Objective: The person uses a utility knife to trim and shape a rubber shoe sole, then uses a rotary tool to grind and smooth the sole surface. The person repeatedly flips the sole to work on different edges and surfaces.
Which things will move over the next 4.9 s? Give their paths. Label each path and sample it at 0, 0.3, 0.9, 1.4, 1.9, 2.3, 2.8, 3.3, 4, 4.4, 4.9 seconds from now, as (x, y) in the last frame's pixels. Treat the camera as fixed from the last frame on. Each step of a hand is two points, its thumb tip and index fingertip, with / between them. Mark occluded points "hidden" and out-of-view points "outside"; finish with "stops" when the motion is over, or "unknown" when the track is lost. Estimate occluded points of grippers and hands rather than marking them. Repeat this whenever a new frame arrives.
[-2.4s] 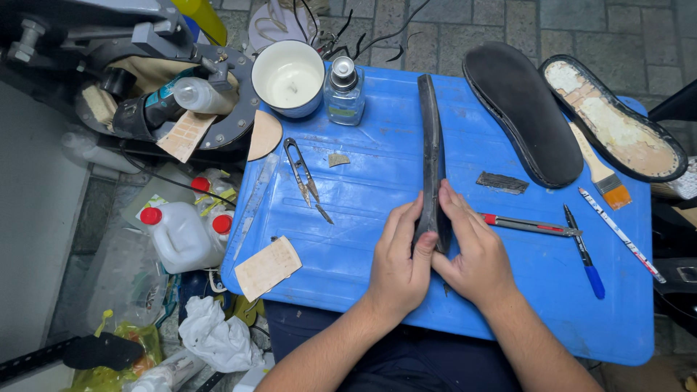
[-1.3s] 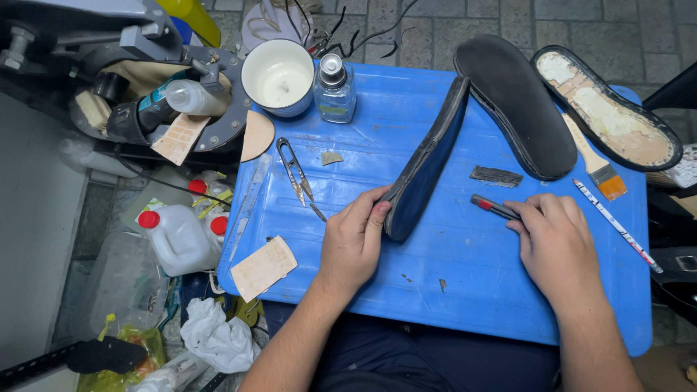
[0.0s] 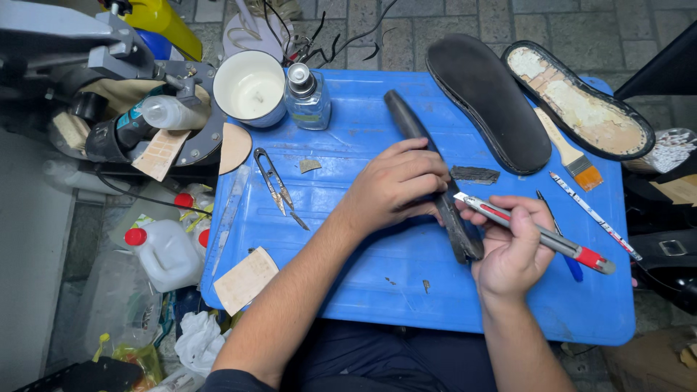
black rubber shoe sole: (436, 174) (403, 195) (420, 173) (424, 174) (424, 171) (425, 168) (426, 170) (422, 172) (396, 176) (400, 167) (400, 153)
grey and red utility knife: (534, 233) (523, 236) (541, 227) (549, 224) (573, 234) (548, 208) (554, 224) (581, 246) (493, 252) (478, 249) (467, 255)
left hand: (444, 215)/(441, 187) (445, 223)/(435, 185) (448, 215)/(444, 183) (450, 215)/(444, 184) (452, 211)/(443, 182) (451, 209)/(444, 180) (454, 209)/(443, 181) (451, 210)/(441, 181) (476, 231)/(369, 168) (448, 233)/(396, 171) (428, 215)/(379, 171)
right hand: (522, 208)/(499, 204) (499, 207)/(507, 206) (500, 205)/(491, 200) (499, 204)/(488, 210) (528, 211)/(514, 218) (490, 192)/(484, 198) (498, 206)/(492, 211) (555, 230)/(535, 231) (445, 273)/(462, 241) (445, 242)/(469, 239) (443, 224)/(468, 239)

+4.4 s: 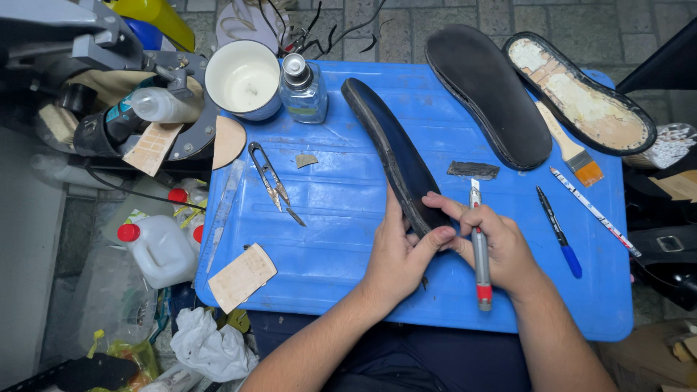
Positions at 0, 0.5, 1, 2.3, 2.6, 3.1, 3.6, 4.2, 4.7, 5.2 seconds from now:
black rubber shoe sole: (401, 161) (401, 147) (393, 147) (434, 159) (460, 171) (417, 175) (421, 191) (422, 204) (387, 223) (401, 222)
grey and red utility knife: (480, 245) (469, 250) (461, 254) (507, 242) (596, 203) (510, 255) (548, 248) (582, 245) (482, 300) (516, 229)
left hand: (449, 228)/(396, 165) (429, 210)/(379, 164) (433, 215)/(402, 166) (436, 225)/(431, 188) (436, 245)/(441, 205) (421, 194)/(388, 160) (404, 221)/(404, 180) (395, 246)/(403, 212) (393, 216)/(392, 174) (407, 229)/(416, 191)
right hand: (445, 238)/(470, 235) (443, 219)/(470, 235) (429, 234)/(459, 238) (461, 213)/(507, 216) (548, 181)/(572, 193) (466, 243)/(512, 232) (529, 205)/(552, 219) (546, 204)/(578, 216) (431, 295)/(471, 277) (475, 211)/(506, 212)

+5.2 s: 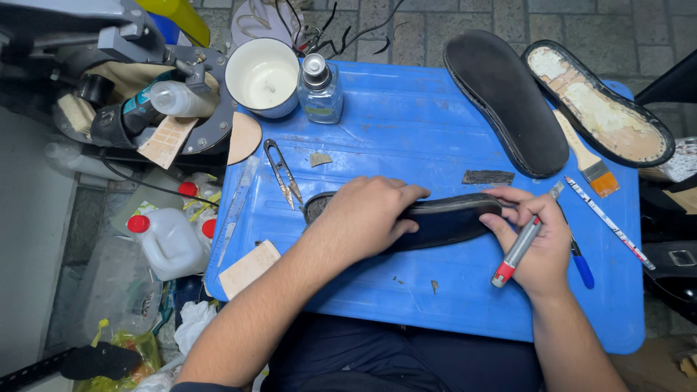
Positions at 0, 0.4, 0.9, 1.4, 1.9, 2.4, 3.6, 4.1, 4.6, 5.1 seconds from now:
black rubber shoe sole: (412, 222) (396, 219) (390, 219) (424, 190) (419, 180) (423, 182) (406, 256) (425, 248) (418, 253) (415, 252)
grey and red utility knife: (527, 234) (519, 245) (563, 255) (558, 258) (520, 275) (505, 273) (497, 189) (473, 189) (491, 190) (477, 190)
left hand: (418, 229)/(428, 192) (452, 234)/(427, 218) (431, 245)/(445, 216) (446, 228)/(484, 222) (457, 220)/(459, 205) (448, 222)/(457, 196) (436, 255)/(401, 236) (389, 133)/(417, 137) (379, 109)/(420, 115) (376, 113)/(421, 120)
right hand: (485, 214)/(517, 216) (477, 224)/(512, 229) (539, 227)/(511, 208) (524, 230)/(539, 217) (489, 250)/(491, 230) (474, 249)/(481, 231) (456, 185)/(471, 164) (434, 168)/(458, 154) (458, 167)/(450, 153) (433, 161)/(429, 160)

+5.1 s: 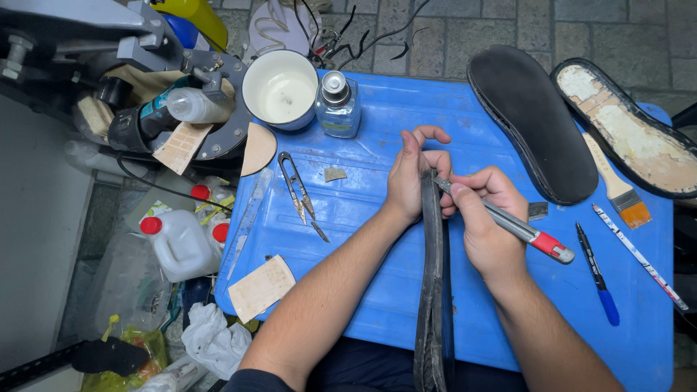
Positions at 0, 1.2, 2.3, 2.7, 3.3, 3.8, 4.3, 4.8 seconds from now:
grey and red utility knife: (504, 219) (491, 246) (517, 215) (511, 221) (504, 237) (496, 261) (524, 230) (510, 227)
right hand: (458, 185)/(454, 184) (452, 208)/(452, 206) (467, 179)/(464, 184) (460, 183)/(460, 186) (456, 198)/(460, 197) (454, 215)/(459, 216) (473, 193)/(474, 196) (461, 188)/(461, 190)

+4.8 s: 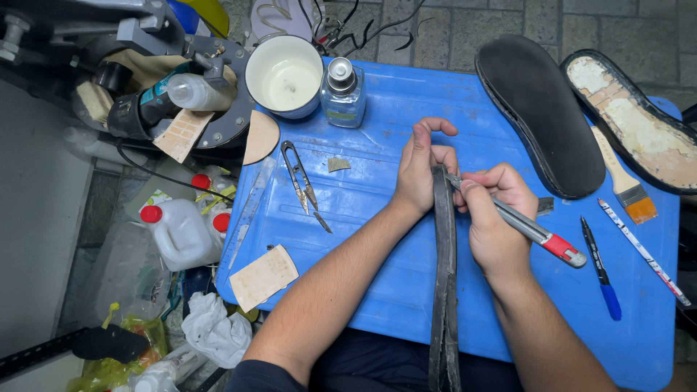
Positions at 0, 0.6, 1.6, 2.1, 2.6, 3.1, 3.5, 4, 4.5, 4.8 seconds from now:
black rubber shoe sole: (445, 274) (448, 275) (445, 276) (444, 275) (445, 276) (443, 276) (443, 276) (435, 274) (448, 267) (458, 264)
grey and red utility knife: (516, 220) (509, 236) (533, 309) (582, 297) (522, 205) (504, 231) (507, 248) (513, 324) (541, 349) (546, 353)
left hand: (412, 127)/(452, 132) (415, 126)/(449, 135) (416, 125)/(447, 134) (414, 125)/(453, 134) (409, 130)/(454, 131) (408, 128)/(449, 133) (410, 129)/(452, 136) (406, 126)/(445, 134) (394, 127)/(431, 126) (433, 150)/(436, 148)
right hand: (467, 181)/(467, 183) (463, 194)/(468, 196) (465, 267)/(471, 270) (517, 252)/(517, 254) (471, 174)/(469, 177) (455, 190)/(458, 190) (458, 205)/(463, 204) (452, 266)/(456, 273) (501, 332)/(500, 315) (480, 334)/(514, 312)

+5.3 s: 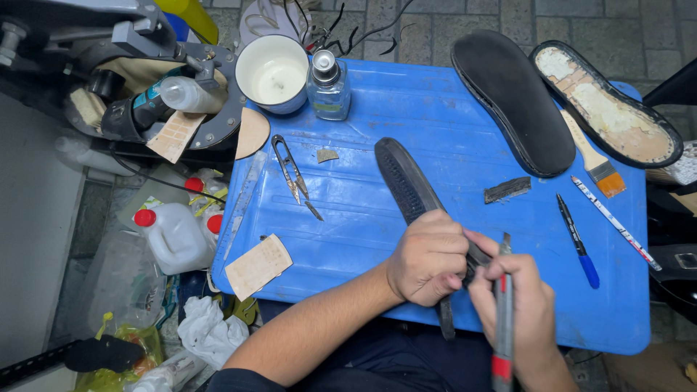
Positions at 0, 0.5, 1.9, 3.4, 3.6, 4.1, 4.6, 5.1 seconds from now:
black rubber shoe sole: (436, 226) (410, 225) (430, 218) (438, 234) (438, 233) (435, 231) (438, 246) (438, 227)
grey and red utility knife: (504, 314) (505, 273) (500, 300) (529, 245) (534, 242) (540, 240) (479, 252) (507, 246)
left hand: (465, 286)/(449, 273) (336, 213)/(365, 254) (447, 182)/(364, 141) (430, 240)/(453, 167) (420, 240)/(452, 169) (405, 246)/(449, 184) (459, 230)/(444, 167) (418, 238)/(455, 179)
right hand: (467, 269)/(491, 266) (458, 246)/(493, 245) (472, 259)/(505, 277) (476, 258)/(492, 228) (482, 258)/(495, 227) (497, 261)/(496, 235) (437, 251)/(471, 232) (461, 257)/(482, 228)

